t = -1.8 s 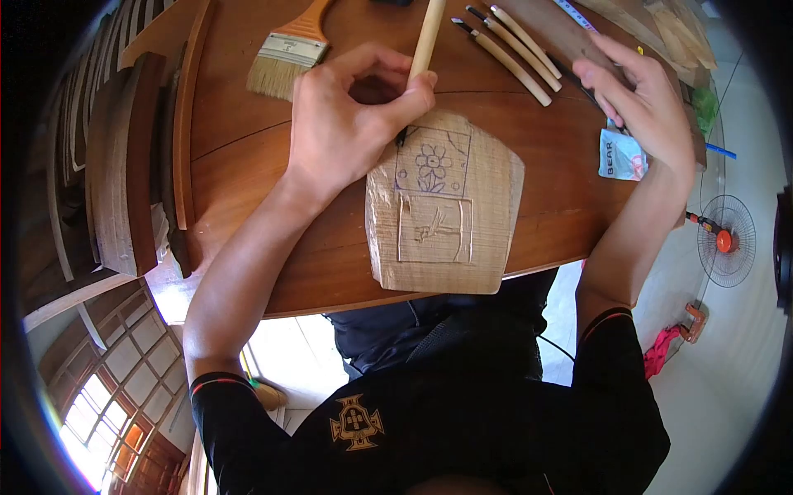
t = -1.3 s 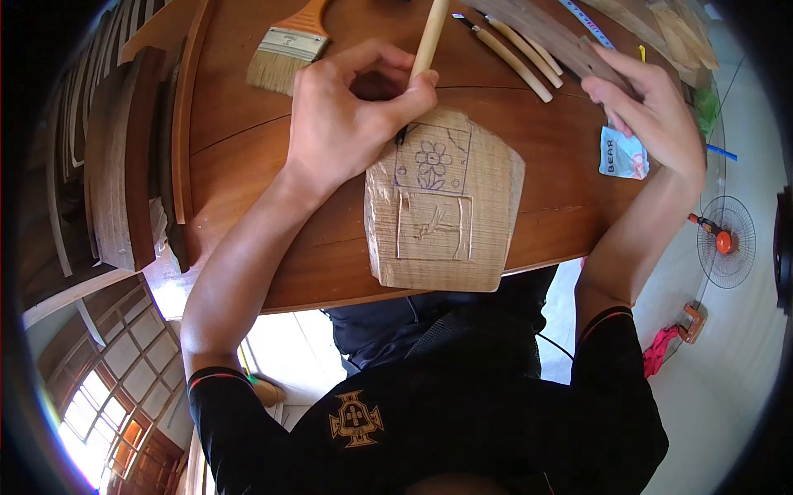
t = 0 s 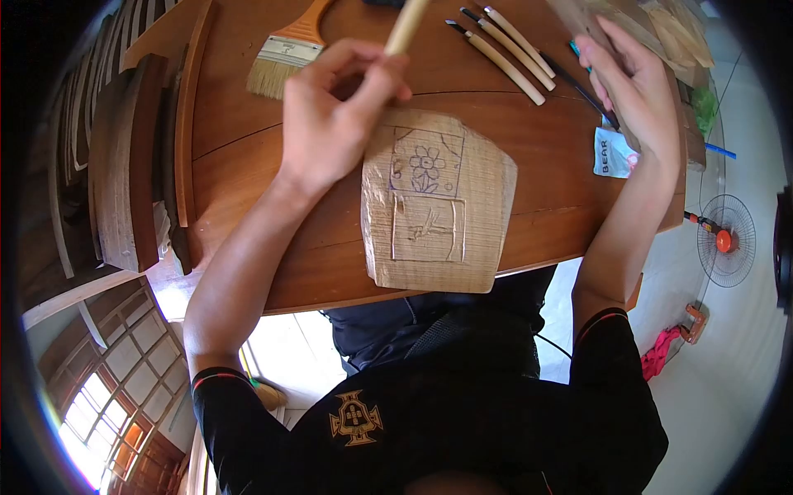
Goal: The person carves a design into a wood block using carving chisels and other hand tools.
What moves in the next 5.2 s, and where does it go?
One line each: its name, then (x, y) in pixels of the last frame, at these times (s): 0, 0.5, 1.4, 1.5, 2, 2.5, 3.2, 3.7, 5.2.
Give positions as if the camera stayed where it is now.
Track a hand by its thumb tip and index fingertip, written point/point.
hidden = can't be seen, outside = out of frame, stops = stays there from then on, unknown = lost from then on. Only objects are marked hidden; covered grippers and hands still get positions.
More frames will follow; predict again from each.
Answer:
carving chisel with pale wooden handle: (396, 47) (348, 100) (268, 39) (267, 58) (349, 179) (374, 65) (359, 51) (414, 37) (382, 51)
long dark wooden stick used as a mallet: (605, 56) (596, 17) outside outside outside (587, 160) (578, 169) (540, 162) (547, 134)
left hand: (395, 64)/(398, 62) (379, 158)/(319, 152) (282, 86)/(258, 98) (278, 97)/(269, 102) (431, 243)/(343, 216) (415, 150)/(363, 89) (373, 47)/(378, 94) (435, 49)/(424, 72) (404, 88)/(395, 82)
right hand: (585, 40)/(581, 20) (581, 20)/outside (578, 36)/(582, 0) (578, 36)/outside (560, 40)/(562, 2) (574, 199)/(575, 156) (583, 209)/(570, 156) (467, 287)/(557, 153) (536, 193)/(556, 120)

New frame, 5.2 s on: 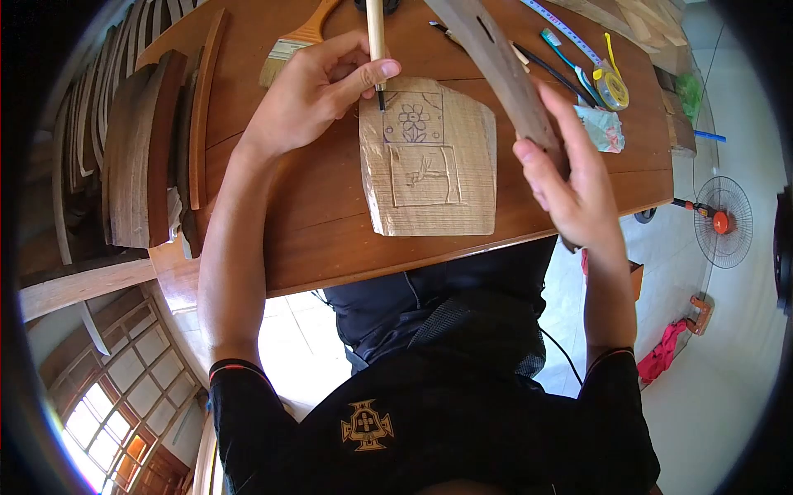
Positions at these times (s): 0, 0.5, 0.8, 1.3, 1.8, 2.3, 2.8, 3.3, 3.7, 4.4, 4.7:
carving chisel with pale wooden handle: (377, 43) (374, 43) (378, 47) (376, 50) (367, 49) (363, 52) (382, 47) stops
long dark wooden stick used as a mallet: (518, 99) (575, 53) (570, 54) (567, 58) (553, 66) (553, 73) (552, 76) (558, 74) (565, 62) (571, 30) (621, 61)
left hand: (396, 70)/(388, 69) (393, 63)/(389, 67) (390, 64)/(387, 66) (386, 62)/(391, 54) (368, 68)/(381, 46) (369, 64)/(382, 26) (393, 75)/(386, 25) (389, 65)/(385, 49) (393, 61)/(387, 49) (396, 66)/(397, 49) (396, 71)/(397, 50)
right hand: (515, 148)/(525, 89) (546, 57)/outside (539, 63)/outside (538, 64)/(529, 1) (534, 80)/(526, 16) (532, 90)/(525, 25) (538, 92)/(530, 35) (543, 93)/(533, 25) (546, 73)/(543, 14) (539, 33)/outside outside

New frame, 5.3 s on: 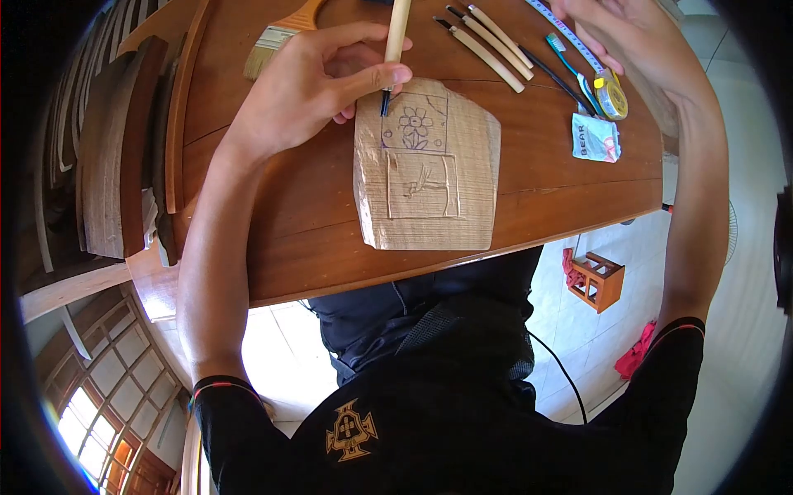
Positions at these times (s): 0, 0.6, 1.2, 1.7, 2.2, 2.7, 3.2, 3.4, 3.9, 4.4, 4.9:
carving chisel with pale wooden handle: (395, 43) (397, 49) (397, 52) (400, 57) (403, 58) (405, 63) (409, 63) (411, 60) (411, 60) (411, 60) (408, 8)
long dark wooden stick used as a mallet: (644, 84) (594, 31) (582, 32) (601, 61) (600, 65) (594, 63) (588, 60) (564, 41) (529, 45) (561, 11) (549, 7)
wood block with carved designs: (426, 166) (426, 166) (426, 166) (426, 166) (426, 166) (426, 166) (426, 166) (426, 166) (439, 185) (429, 141) (429, 141)
left hand: (408, 77)/(406, 47) (408, 81)/(406, 44) (403, 83)/(407, 53) (405, 89)/(407, 56) (409, 90)/(411, 57) (410, 94)/(411, 63) (410, 94)/(406, 62) (372, 73)/(374, 60) (463, 229)/(362, 146) (387, 26)/(363, 31) (399, 26)/(406, 42)
right hand: (551, 1)/outside (552, 25)/outside (555, 38)/outside (550, 38)/(532, 3) (552, 49)/(532, 10) (553, 48)/(536, 10) (556, 17)/outside (540, 34)/outside (524, 43)/outside (571, 24)/outside (549, 20)/(543, 6)

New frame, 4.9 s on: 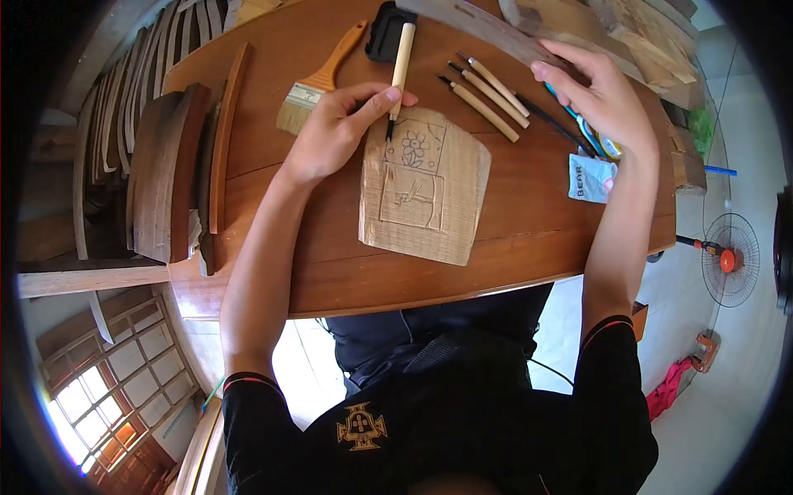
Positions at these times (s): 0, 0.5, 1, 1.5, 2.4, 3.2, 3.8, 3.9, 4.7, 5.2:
carving chisel with pale wooden handle: (400, 77) (408, 86) (402, 88) (400, 89) (397, 95) stops
long dark wooden stick used as a mallet: (535, 54) (537, 53) (529, 63) (550, 55) hidden hidden hidden hidden (560, 78) (567, 85)
left hand: (397, 92)/(409, 102) (404, 99)/(412, 106) (400, 98)/(408, 110) (401, 102)/(405, 108) (399, 104)/(399, 114) (401, 102)/(407, 100) (399, 105)/(400, 109) (399, 106)/(400, 111) (403, 113)/(394, 113) (399, 114)/(390, 114)
right hand: (532, 70)/(533, 53) (526, 64)/(526, 43) (512, 59)/(508, 38) (505, 56)/(508, 46) (513, 46)/(510, 29) (509, 73)/(506, 49) (519, 58)/(525, 41) (520, 75)/(521, 52) (521, 71)/(517, 58) (531, 68)/(527, 67)

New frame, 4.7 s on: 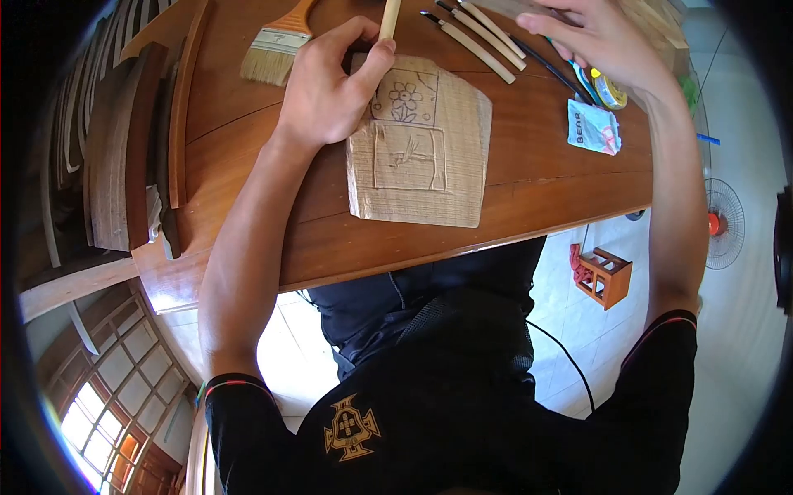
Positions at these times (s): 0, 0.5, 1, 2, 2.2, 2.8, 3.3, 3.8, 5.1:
carving chisel with pale wooden handle: (388, 27) (388, 27) (387, 31) (366, 74) (392, 80) (197, 51) outside (319, 51) (276, 155)
long dark wooden stick used as a mallet: (567, 17) (581, 26) (590, 55) (584, 143) (590, 165) (597, 186) (571, 173) (563, 165) (590, 198)
left hand: (391, 45)/(378, 49) (386, 46)/(373, 50) (392, 46)/(380, 54) (387, 114)/(352, 95) (379, 116)/(359, 95) (260, 56)/(255, 70) outside (363, 109)/(338, 107) (296, 183)/(306, 177)
right hand: (527, 6)/outside (539, 3)/(531, 4) (544, 33)/(537, 18) (550, 154)/(570, 129) (548, 167)/(569, 140) (550, 179)/(571, 152) (544, 176)/(563, 152) (539, 179)/(561, 151) (548, 179)/(573, 143)

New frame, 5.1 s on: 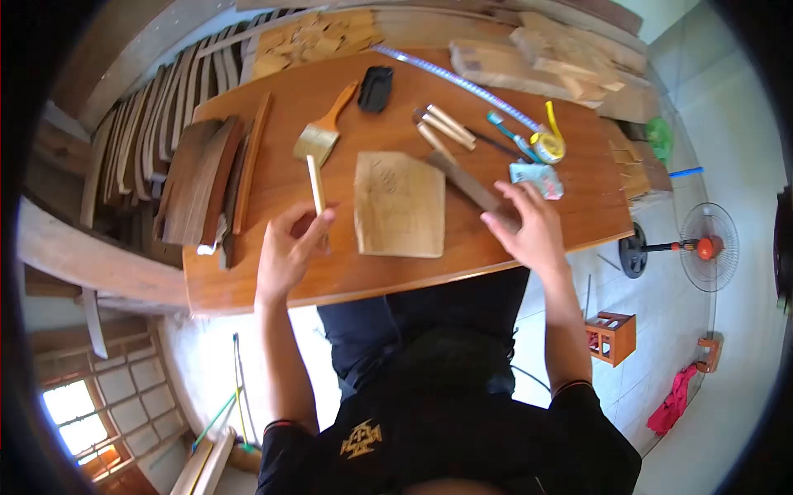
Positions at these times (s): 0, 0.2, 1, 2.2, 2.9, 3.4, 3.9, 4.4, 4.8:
carving chisel with pale wooden handle: (318, 198) (313, 212) (281, 212) (315, 225) (304, 232) (303, 228) (296, 225) (296, 209) (469, 236)
wood block with carved designs: (399, 205) (399, 205) (388, 219) (397, 232) (398, 207) (389, 220) stops
left hand: (328, 213)/(333, 215) (314, 213)/(330, 209) (284, 215)/(305, 207) (349, 238)/(337, 227) (337, 239)/(332, 242) (328, 235)/(324, 223) (287, 229)/(321, 223) (309, 223)/(318, 211) (407, 260)/(392, 225)
right hand: (488, 216)/(502, 188) (458, 239)/(473, 201) (415, 270)/(397, 224) (441, 281)/(458, 220) (446, 235)/(454, 187) (434, 239)/(448, 204) (434, 246)/(447, 207) (473, 239)/(473, 221) (459, 241)/(457, 228)

